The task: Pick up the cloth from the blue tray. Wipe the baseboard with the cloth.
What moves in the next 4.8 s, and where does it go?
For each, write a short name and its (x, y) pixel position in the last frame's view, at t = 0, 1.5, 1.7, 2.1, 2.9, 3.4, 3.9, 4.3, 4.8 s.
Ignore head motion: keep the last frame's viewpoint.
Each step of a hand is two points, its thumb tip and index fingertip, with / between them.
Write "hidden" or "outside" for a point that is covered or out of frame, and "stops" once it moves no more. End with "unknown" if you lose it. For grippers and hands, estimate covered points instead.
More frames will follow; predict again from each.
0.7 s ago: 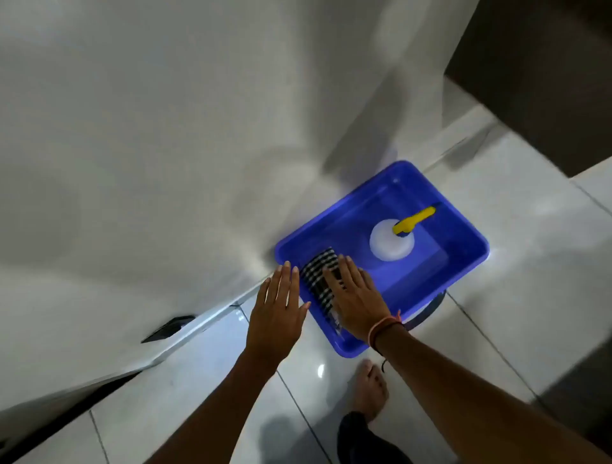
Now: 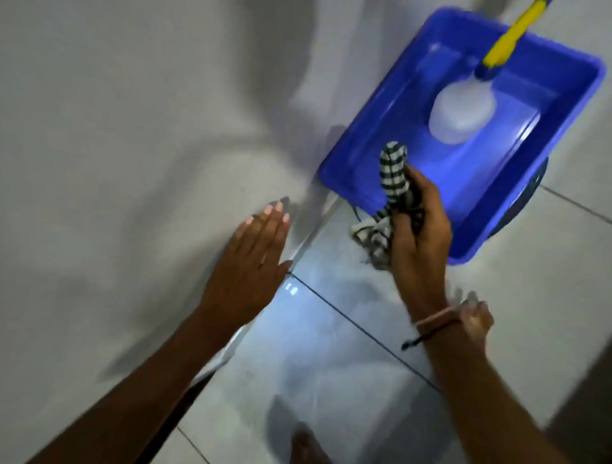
black and white checkered cloth: (390, 203) (295, 261) (325, 223) (272, 301) (265, 310) (284, 279) (288, 272) (242, 343) (303, 261)
left hand: (285, 250)/(273, 214) (262, 266)/(271, 242) (264, 264)/(271, 240) (244, 297)/(243, 279) (233, 320)/(220, 304) (228, 317)/(218, 305) (229, 315)/(219, 302) (252, 305)/(232, 283) (279, 276)/(261, 245)
right hand: (401, 217)/(406, 173) (290, 261)/(307, 246) (325, 215)/(337, 205) (266, 302)/(278, 282) (252, 318)/(270, 292) (279, 272)/(292, 259) (285, 266)/(297, 252) (238, 346)/(247, 320) (313, 257)/(309, 251)

